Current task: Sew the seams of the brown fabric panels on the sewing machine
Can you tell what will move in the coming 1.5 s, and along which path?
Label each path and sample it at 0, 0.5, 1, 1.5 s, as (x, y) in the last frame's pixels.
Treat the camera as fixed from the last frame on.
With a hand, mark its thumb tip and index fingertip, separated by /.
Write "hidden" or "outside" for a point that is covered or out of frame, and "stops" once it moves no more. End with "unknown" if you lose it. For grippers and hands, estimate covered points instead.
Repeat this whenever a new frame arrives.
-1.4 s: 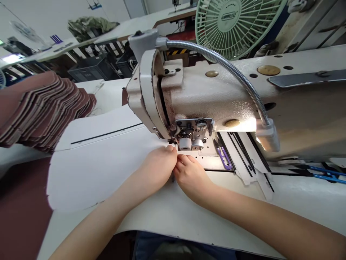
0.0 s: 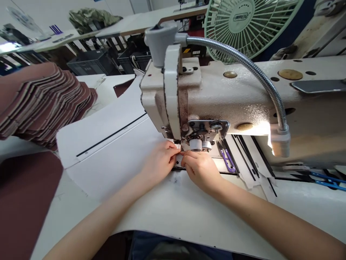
sewn white and brown panel with black stripe: (114, 144) (117, 140) (121, 140) (123, 146)
left hand: (171, 155)/(177, 161) (173, 154)/(179, 157) (173, 157)/(178, 160) (92, 167)/(91, 155)

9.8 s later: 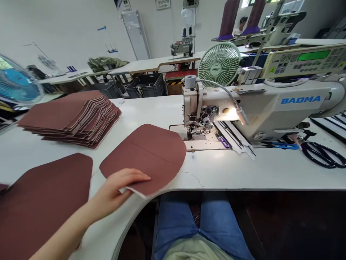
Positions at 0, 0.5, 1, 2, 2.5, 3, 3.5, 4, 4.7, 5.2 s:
white-backed brown panel with black stripe: (145, 157) (102, 196) (39, 254) (34, 252) (109, 174) (124, 180) (128, 175) (131, 179) (137, 177) (136, 173)
plain brown fabric panel: hidden hidden (150, 211) (131, 181) (160, 207) (170, 191) (168, 204) (170, 201) (157, 135) (156, 135)

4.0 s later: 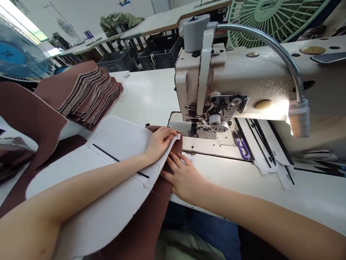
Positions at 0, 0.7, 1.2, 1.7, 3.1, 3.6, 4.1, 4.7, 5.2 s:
white-backed brown panel with black stripe: (103, 184) (111, 182) (113, 175) (126, 169) (129, 167) (128, 170) (127, 165) (132, 158) (129, 150)
plain brown fabric panel: (149, 213) (148, 127) (148, 127) (155, 121) (158, 121) (160, 122) (160, 117) (177, 194) (177, 199)
left hand: (171, 133)/(175, 135) (175, 142)/(184, 137) (174, 141)/(183, 136) (182, 137)/(190, 133) (186, 136)/(192, 134) (187, 138)/(192, 134) (175, 195)/(192, 173) (165, 190)/(186, 165) (172, 174)/(192, 166)
right hand: (167, 185)/(161, 172) (163, 193)/(162, 185) (164, 192)/(162, 188) (169, 186)/(168, 180) (175, 183)/(172, 178) (182, 185)/(180, 181) (168, 210)/(158, 203) (172, 206)/(166, 194) (178, 190)/(175, 184)

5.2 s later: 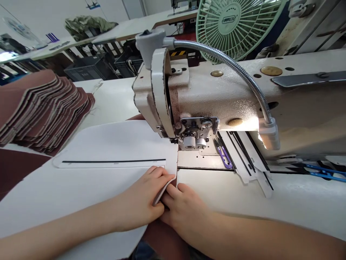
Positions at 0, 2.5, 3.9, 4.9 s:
white-backed brown panel with black stripe: (97, 184) (111, 144) (112, 159) (114, 144)
plain brown fabric panel: (162, 235) (168, 163) (123, 101) (107, 105)
left hand: (154, 204)/(176, 187) (162, 158)/(169, 157) (164, 157)/(174, 157) (166, 153)/(177, 149)
right hand: (164, 218)/(160, 211) (179, 168)/(173, 159) (179, 163)/(174, 161) (183, 155)/(176, 151)

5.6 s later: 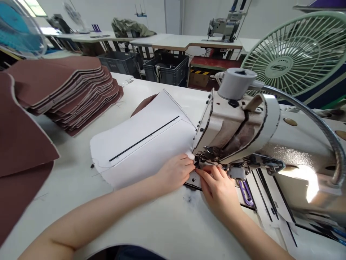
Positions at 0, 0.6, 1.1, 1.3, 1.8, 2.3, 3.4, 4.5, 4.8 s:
white-backed brown panel with black stripe: (143, 141) (151, 148) (84, 245) (92, 234) (109, 215) (114, 206) (104, 223) (140, 202) (131, 201)
plain brown fabric panel: (143, 105) (144, 104) (136, 148) (139, 149) (151, 146) (148, 148) (150, 150) (165, 151) (159, 148)
white strip with black edge: hidden hidden hidden hidden hidden hidden outside (181, 244) (182, 250)
left hand: (186, 169)/(192, 173) (179, 147)/(180, 136) (143, 197)/(154, 188) (170, 172)/(179, 163) (182, 174)/(195, 166) (182, 174)/(195, 168) (189, 204)/(188, 203) (181, 189)/(180, 191) (188, 182)/(193, 177)
right hand: (203, 176)/(196, 170) (204, 177)/(196, 173) (196, 190)/(182, 179) (178, 202)/(176, 193) (190, 203)/(187, 194) (200, 198)/(194, 184) outside (187, 204)/(183, 190) (188, 203)/(185, 195)

